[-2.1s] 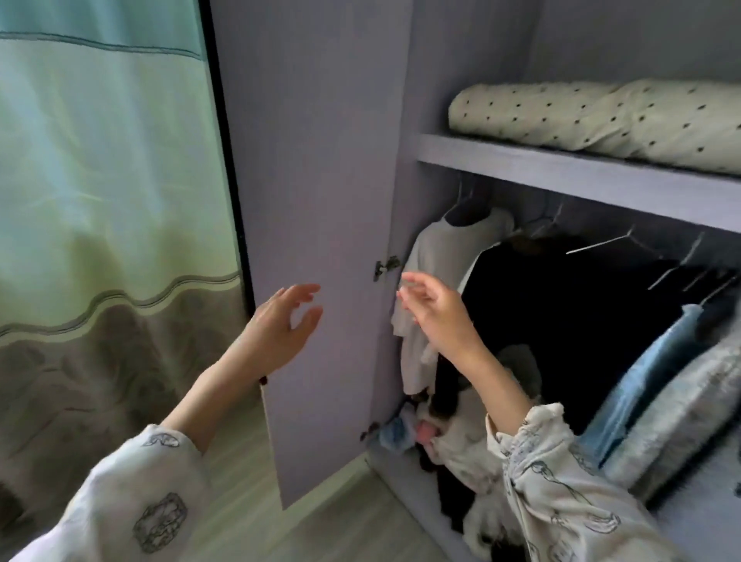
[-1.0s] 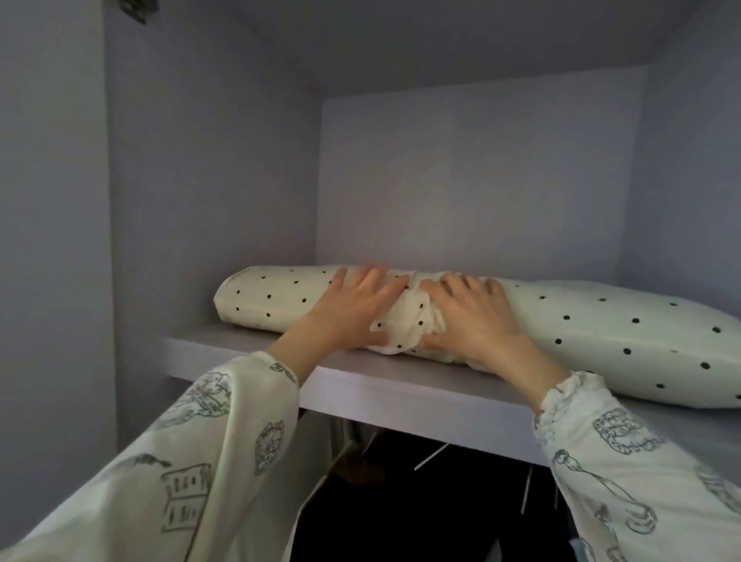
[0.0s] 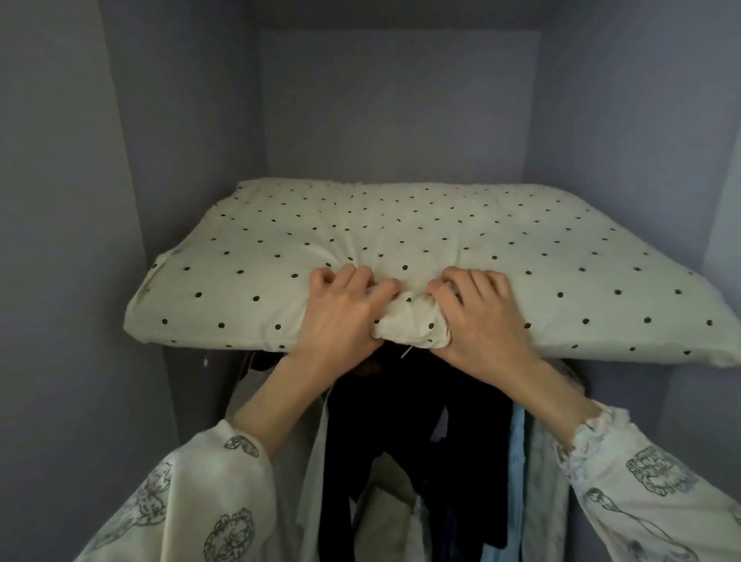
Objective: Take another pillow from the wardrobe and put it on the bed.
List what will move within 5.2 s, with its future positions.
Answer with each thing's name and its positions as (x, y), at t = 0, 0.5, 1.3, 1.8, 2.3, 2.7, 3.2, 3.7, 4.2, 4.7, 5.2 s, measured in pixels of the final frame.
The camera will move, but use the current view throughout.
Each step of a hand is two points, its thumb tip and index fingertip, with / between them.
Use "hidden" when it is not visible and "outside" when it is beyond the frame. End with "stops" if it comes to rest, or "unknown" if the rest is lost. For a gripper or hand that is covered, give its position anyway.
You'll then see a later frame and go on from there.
cream polka-dot pillow: (411, 249) (415, 252) (423, 275) (424, 304) (435, 305) (449, 309) (460, 325) (458, 323) (470, 365) outside hidden
left hand: (376, 327)/(385, 289) (404, 357)/(386, 306) (400, 221)/(399, 179) (391, 248)/(358, 198) (358, 296)/(307, 262) (363, 317)/(307, 278) (403, 260)/(391, 218) (401, 259)/(361, 204) (385, 320)/(327, 265) outside unknown
right hand: (418, 334)/(438, 293) (421, 291)/(429, 259) (419, 264)/(435, 220) (412, 318)/(415, 270) (408, 338)/(388, 290) (417, 316)/(426, 250) (482, 281)/(509, 246) (565, 308)/(634, 288) (555, 327)/(614, 292) (495, 538)/(528, 454) outside

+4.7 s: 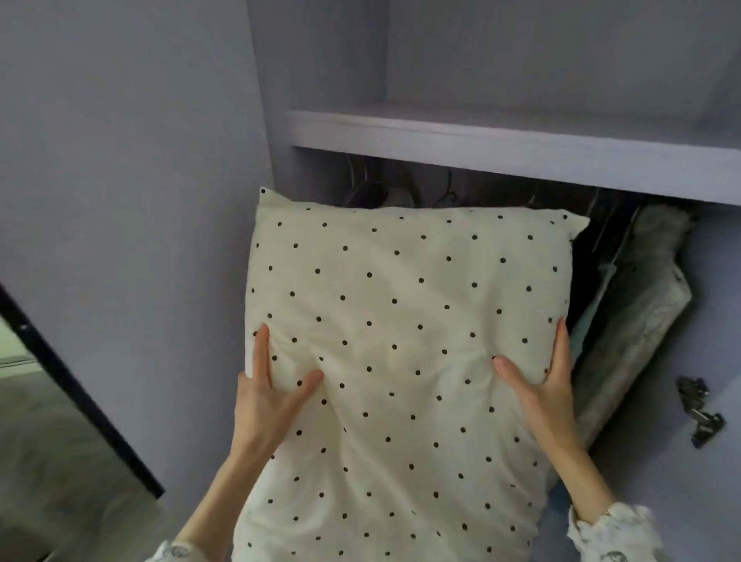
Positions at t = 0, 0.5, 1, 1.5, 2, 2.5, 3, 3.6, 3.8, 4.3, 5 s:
cream polka-dot pillow: (402, 400) outside hidden hidden hidden hidden hidden hidden hidden hidden hidden
left hand: (323, 370)/(263, 321) outside unknown
right hand: (491, 359)/(558, 313) outside/(412, 492) outside outside unknown

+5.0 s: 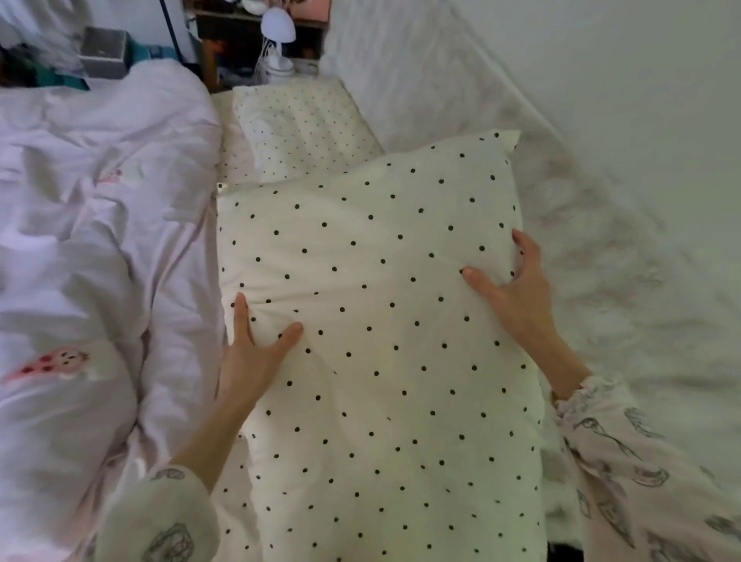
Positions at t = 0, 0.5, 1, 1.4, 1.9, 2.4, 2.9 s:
cream polka-dot pillow: (384, 353) (388, 305) (371, 304) (382, 316) (388, 321) stops
left hand: (298, 320)/(236, 290) (332, 278)/(288, 269) (325, 292)/(289, 284) (334, 356)/(298, 357) (357, 388)/(316, 378) (371, 393)/(329, 360) (395, 403)/(369, 364)
right hand: (464, 267)/(513, 229) (429, 243)/(452, 222) (410, 244)/(422, 231) (445, 321)/(459, 309) (465, 344)/(478, 332) (442, 365)/(454, 333) (424, 382)/(433, 344)

